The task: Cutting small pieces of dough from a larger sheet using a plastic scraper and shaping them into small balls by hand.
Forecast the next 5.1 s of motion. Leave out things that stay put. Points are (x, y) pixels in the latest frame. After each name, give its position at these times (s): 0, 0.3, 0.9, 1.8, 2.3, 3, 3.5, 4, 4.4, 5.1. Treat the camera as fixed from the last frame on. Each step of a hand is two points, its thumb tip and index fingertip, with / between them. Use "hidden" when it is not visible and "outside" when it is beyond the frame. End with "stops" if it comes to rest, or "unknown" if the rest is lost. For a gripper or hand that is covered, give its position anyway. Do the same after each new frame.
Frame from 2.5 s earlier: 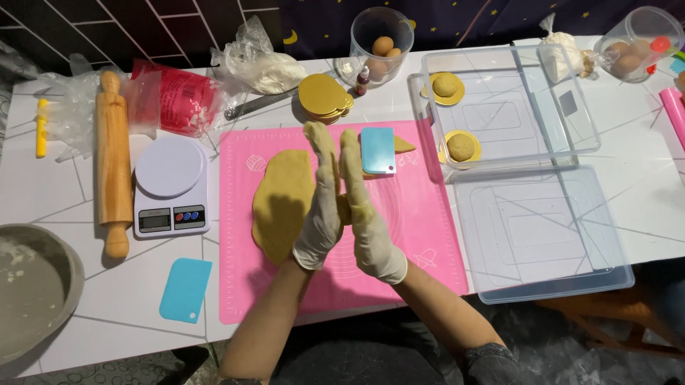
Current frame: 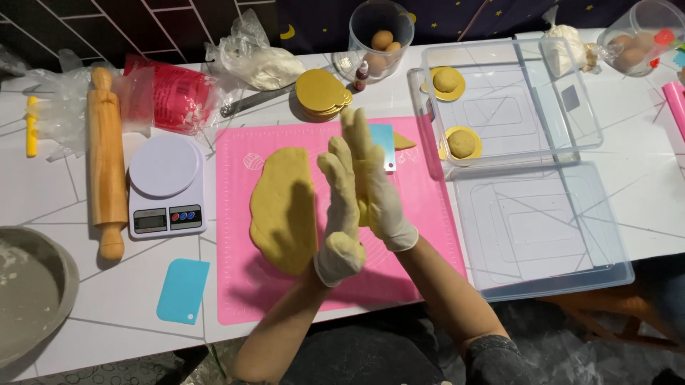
small yellow dough ball: (363, 210) (358, 212) (367, 214) (350, 187) (345, 192) (333, 207) (337, 215) (344, 213) (346, 204) (343, 185)
left hand: (325, 232)/(321, 151) (337, 208)/(335, 144) (346, 242)/(344, 164) (371, 206)/(358, 158) (338, 171)/(358, 157) (313, 167)/(311, 128) (322, 189)/(304, 122) (351, 209)/(336, 177) (329, 196)/(325, 130) (360, 222)/(351, 158)
right hand: (364, 177)/(345, 137) (366, 162)/(349, 123) (383, 150)/(352, 122) (356, 170)/(337, 169) (337, 200)/(338, 191) (350, 197)/(337, 145) (367, 166)/(358, 126) (364, 192)/(349, 142) (361, 177)/(335, 154) (349, 175)/(340, 146)

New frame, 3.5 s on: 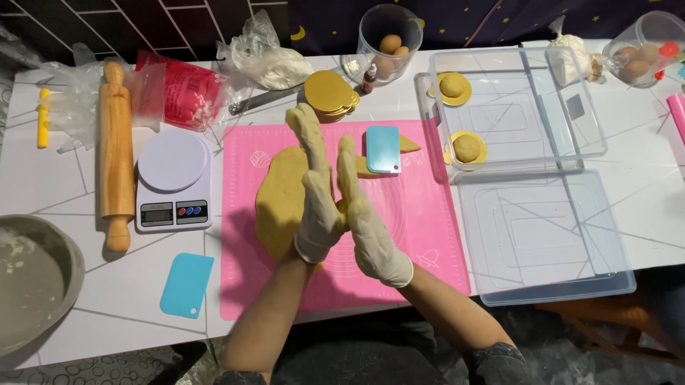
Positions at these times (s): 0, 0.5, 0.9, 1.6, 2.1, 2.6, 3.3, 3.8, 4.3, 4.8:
small yellow dough ball: (341, 213) (347, 211) (350, 203) (347, 184) (346, 175) (384, 159) (378, 155) (341, 170) (340, 164) (332, 165)
round gold cake board: (327, 91) (327, 91) (327, 91) (327, 91) (327, 91) (327, 89) (332, 129) (338, 161) (333, 158) (327, 159)
left hand: (327, 186)/(311, 120) (354, 207)/(340, 176) (334, 193)/(331, 128) (363, 221)/(356, 156) (325, 118)/(320, 102) (336, 100)/(308, 95) (325, 130)/(319, 126) (341, 166)/(338, 152) (317, 159)/(324, 154) (340, 163)/(331, 152)
right hand: (372, 164)/(363, 125) (369, 190)/(355, 141) (366, 176)/(340, 152) (354, 174)/(345, 145) (345, 161)/(333, 166) (401, 141)/(375, 146) (385, 150)/(375, 139) (334, 177)/(341, 146) stops

